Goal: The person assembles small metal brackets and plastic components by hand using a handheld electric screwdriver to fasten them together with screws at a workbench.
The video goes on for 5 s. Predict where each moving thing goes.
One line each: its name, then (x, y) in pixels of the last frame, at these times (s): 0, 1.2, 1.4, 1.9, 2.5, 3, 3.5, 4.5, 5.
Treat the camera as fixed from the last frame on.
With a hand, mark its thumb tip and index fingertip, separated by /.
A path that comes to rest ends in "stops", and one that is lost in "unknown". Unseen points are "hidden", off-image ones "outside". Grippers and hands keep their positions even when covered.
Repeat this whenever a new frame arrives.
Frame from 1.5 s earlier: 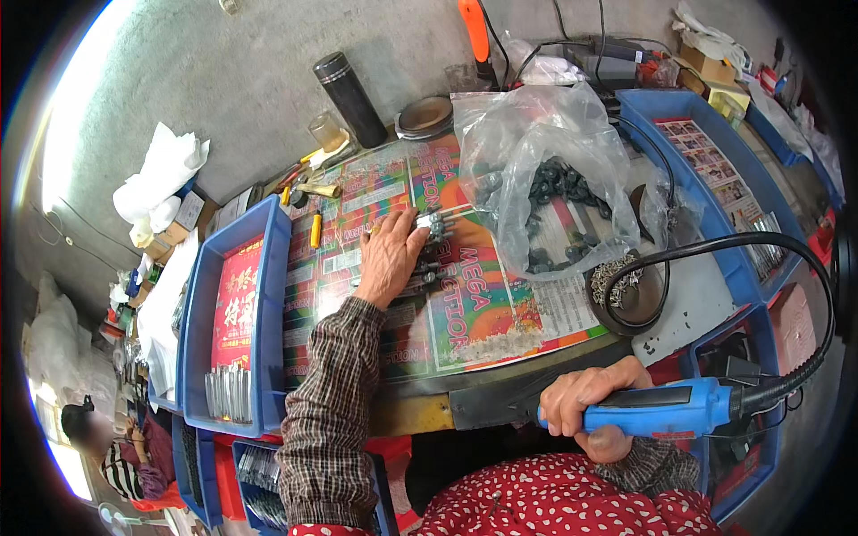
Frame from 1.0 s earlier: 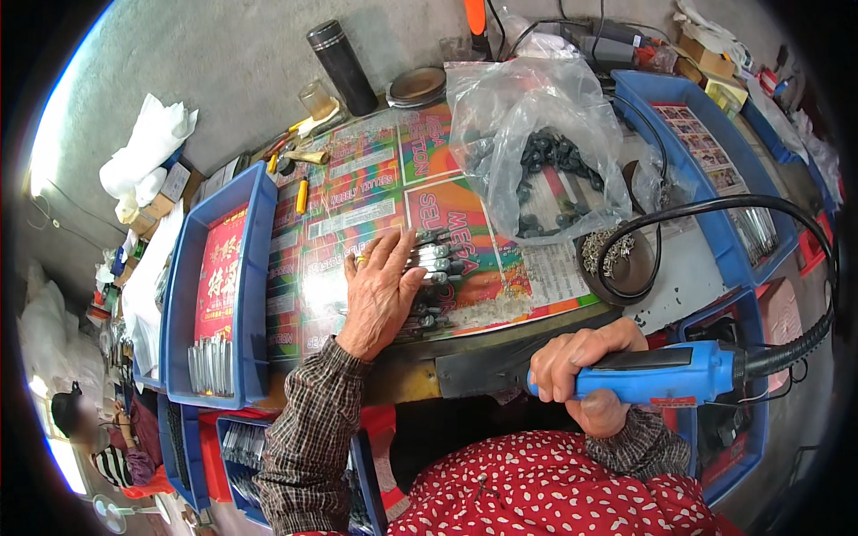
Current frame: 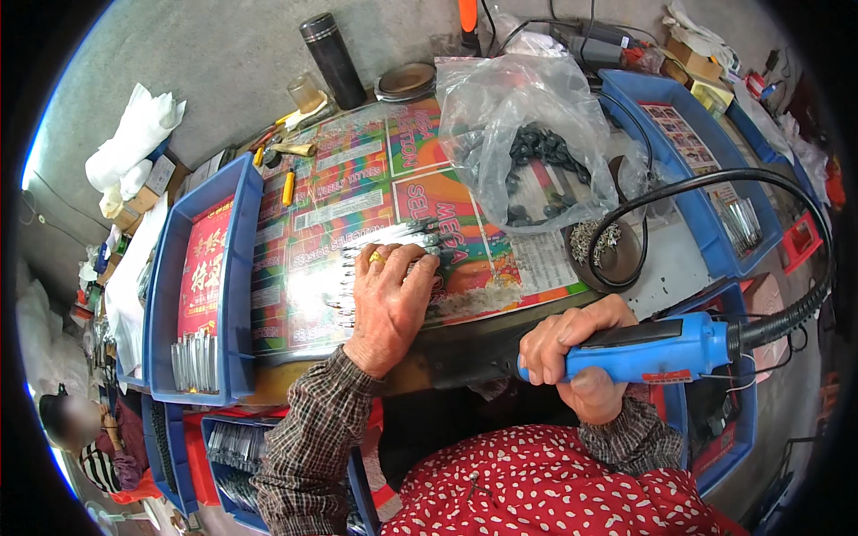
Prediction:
blue electric screwdriver: (625, 352) (626, 265) (626, 264) (630, 262) (632, 281) (617, 289) (619, 291) stops
metal compass with dark head: hidden (404, 291) (407, 307) (420, 340) (435, 346) (447, 351) hidden hidden hidden
left hand: (431, 279)/(433, 258) (416, 311)/(423, 280) (419, 318)/(425, 289) (438, 339)/(436, 317) (465, 351)/(472, 338) (467, 352)/(463, 349) (466, 348)/(472, 331) (463, 356)/(471, 341) (464, 356)/(474, 342)
right hand: (577, 385)/(568, 329) (593, 257)/(588, 228) (587, 260)/(593, 231) (585, 252)/(595, 228) (647, 286)/(611, 245) (664, 288)/(600, 255) (653, 291)/(598, 259) (668, 284)/(601, 260) (657, 284)/(604, 254)

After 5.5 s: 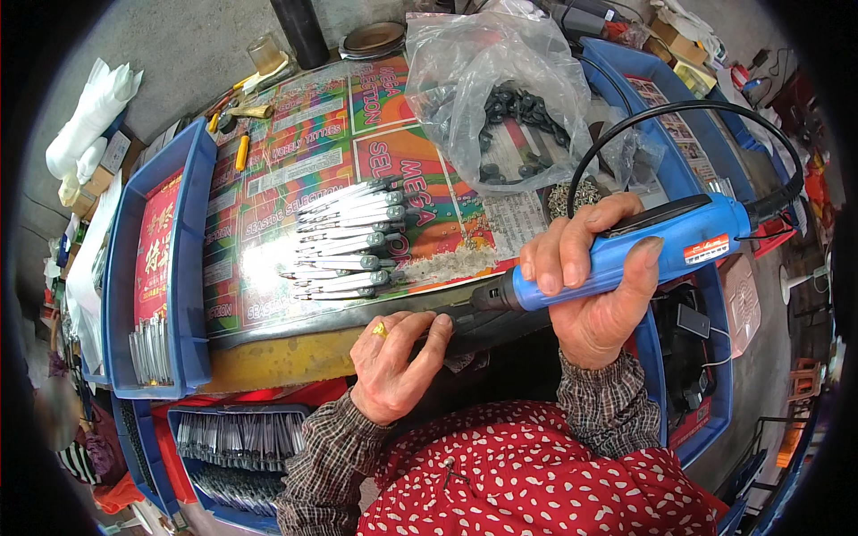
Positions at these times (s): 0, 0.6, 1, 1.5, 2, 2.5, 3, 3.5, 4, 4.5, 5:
blue electric screwdriver: (623, 257) (623, 263) (618, 263) (624, 257) (634, 271) (656, 318) (621, 381) (579, 420) (557, 429) (546, 419) (523, 399)
metal compass with dark head: hidden (418, 329) hidden hidden hidden (408, 360) (402, 396) (424, 400) (432, 386) stops
left hand: (435, 331)/(443, 320) (438, 326)/(433, 321) (435, 324)/(436, 304) (434, 322)/(440, 303) (436, 324)/(439, 307) (430, 344)/(425, 329) (409, 375)/(414, 361) (433, 374)/(440, 367) (441, 361)/(449, 366) stops
right hand: (678, 251)/(601, 221) (677, 263)/(606, 225) (667, 262)/(596, 228) (668, 252)/(603, 218) (676, 274)/(610, 229) (689, 339)/(632, 259) (636, 435)/(574, 328) (546, 474)/(515, 370) (527, 487)/(498, 385) (534, 470)/(485, 379) (490, 479)/(461, 347)

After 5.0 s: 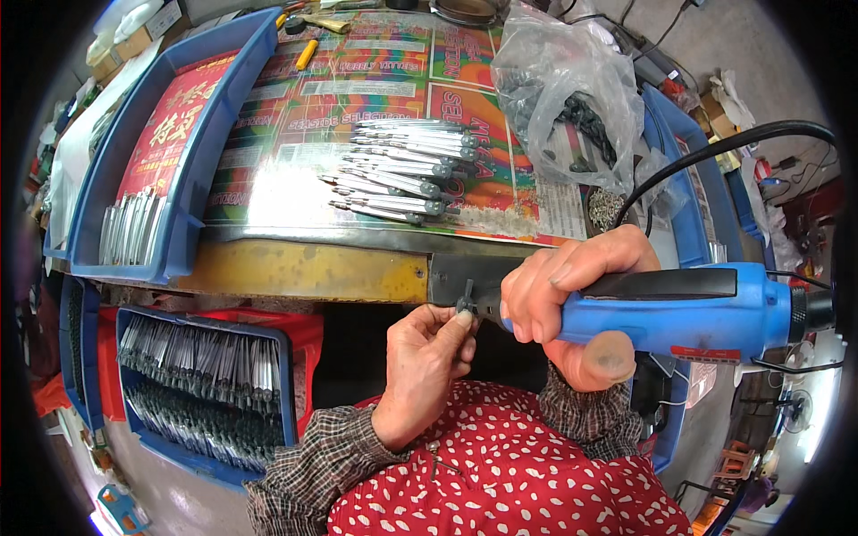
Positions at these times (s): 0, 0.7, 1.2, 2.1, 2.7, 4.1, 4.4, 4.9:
blue electric screwdriver: (646, 308) (636, 329) (634, 330) (667, 307) (664, 293) (660, 238) (658, 230) (668, 222)
metal compass with dark head: (460, 332) (459, 332) (455, 332) (270, 216) (264, 201) stops
metal compass with dark head: hidden hidden hidden hidden hidden (389, 169) (409, 201) hidden
left hand: (467, 313)/(472, 322) (468, 313)/(470, 322) (467, 313)/(470, 324) (280, 215)/(275, 206) (397, 198)/(415, 179) (392, 179)/(408, 148) (425, 212)/(429, 184) (480, 251)/(498, 232)
right hand: (612, 387)/(574, 268) (602, 411)/(569, 286) (594, 417)/(560, 291) (615, 345)/(612, 271) (628, 321)/(612, 258) (630, 219)/(635, 197) (631, 214)/(632, 191) (669, 213)/(645, 184)

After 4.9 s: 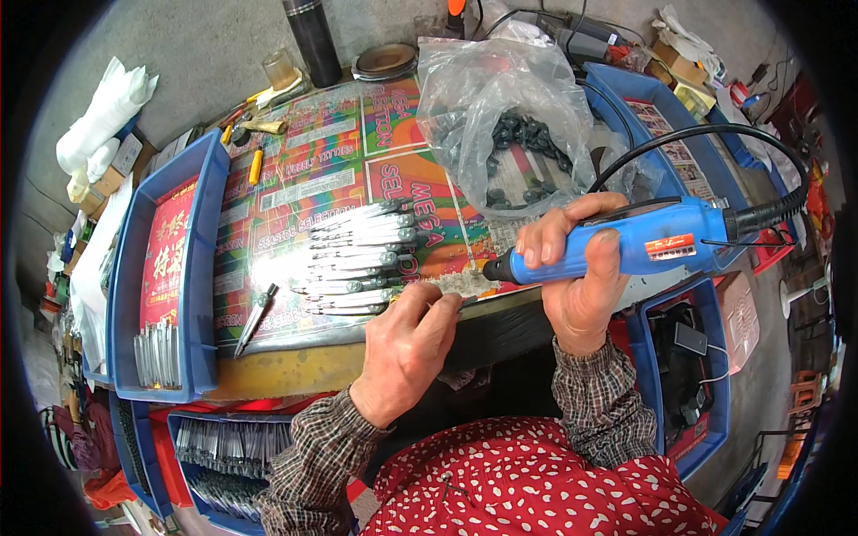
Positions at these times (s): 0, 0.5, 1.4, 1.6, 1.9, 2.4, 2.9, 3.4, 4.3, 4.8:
blue electric screwdriver: (610, 244) (623, 249) (627, 260) (633, 259) (636, 262) (640, 268) (643, 274) (650, 317) (591, 395) (576, 404)
metal compass with dark head: hidden hidden hidden hidden hidden hidden hidden (427, 357) (424, 400) (436, 404)
left hand: (447, 316)/(454, 297) (453, 306)/(452, 299) (453, 306)/(459, 283) (454, 306)/(460, 285) (453, 305)/(460, 288) (451, 311)/(463, 294) (455, 309)/(461, 290) (448, 353)/(443, 334) (425, 390)/(432, 385) (436, 393)/(440, 381)
right hand: (602, 239)/(578, 206) (630, 252)/(592, 213) (637, 264)/(597, 220) (653, 263)/(606, 221) (663, 266)/(612, 222) unknown

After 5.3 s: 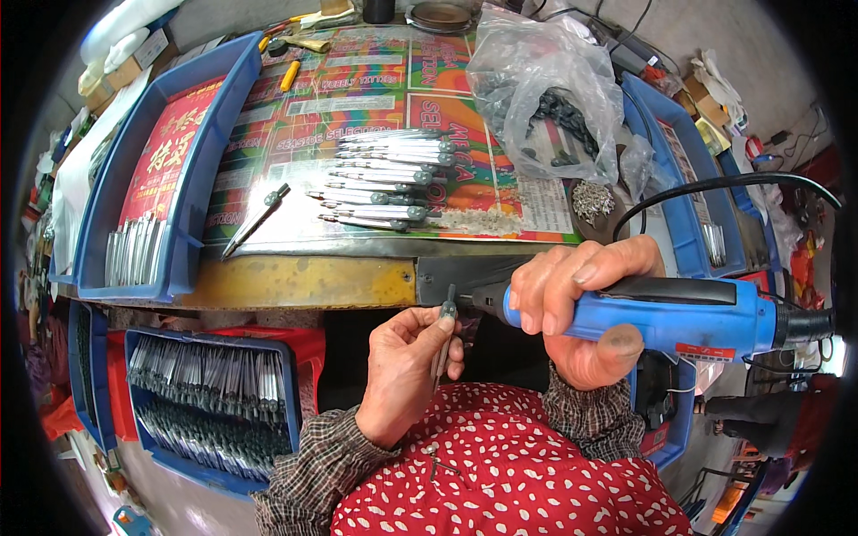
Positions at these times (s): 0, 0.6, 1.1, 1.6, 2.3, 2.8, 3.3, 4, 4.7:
blue electric screwdriver: (637, 312) (628, 316) (619, 310) (607, 289) (599, 309) (605, 283) (644, 317) (653, 282) (646, 271)
metal compass with dark head: (444, 339) (445, 334) (446, 334) (447, 332) (448, 332) (447, 331) (436, 342) (260, 213) (252, 215)
left hand: (448, 318)/(453, 319) (451, 313)/(455, 319) (452, 314)/(455, 320) (454, 313)/(458, 322) (456, 314)/(457, 321) (456, 312)/(457, 320) (445, 328)/(446, 317) (264, 219)/(266, 208) (405, 227)/(412, 204)
right hand: (641, 361)/(591, 271) (628, 374)/(577, 282) (614, 364)/(567, 271) (583, 372)/(540, 264) (574, 400)/(530, 274) (525, 365)/(518, 265) (628, 372)/(591, 280) (618, 308)/(603, 243) (616, 296)/(598, 237)

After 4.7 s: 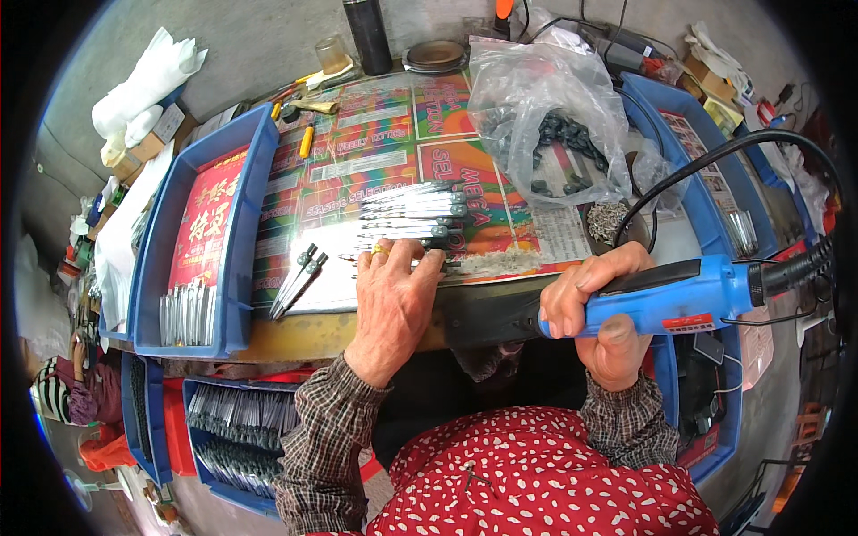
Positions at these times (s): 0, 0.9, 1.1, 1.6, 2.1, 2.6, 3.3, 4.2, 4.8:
blue electric screwdriver: (641, 300) (639, 257) (635, 256) (642, 258) (647, 267) (652, 278) (644, 282) (656, 268) (656, 267)
metal compass with dark head: hidden (399, 260) (404, 282) (438, 297) (469, 311) (469, 317) hidden hidden hidden
left hand: (431, 275)/(433, 255) (418, 268)/(408, 245) (431, 287)/(421, 269) (478, 317)/(484, 298) (480, 317)/(482, 306) (478, 316)/(482, 295) (483, 331)/(492, 298) (497, 319)/(501, 290) (498, 319)/(499, 290)
right hand: (607, 332)/(594, 271) (615, 253)/(605, 221) (619, 255)/(598, 219) (646, 261)/(618, 224) unknown

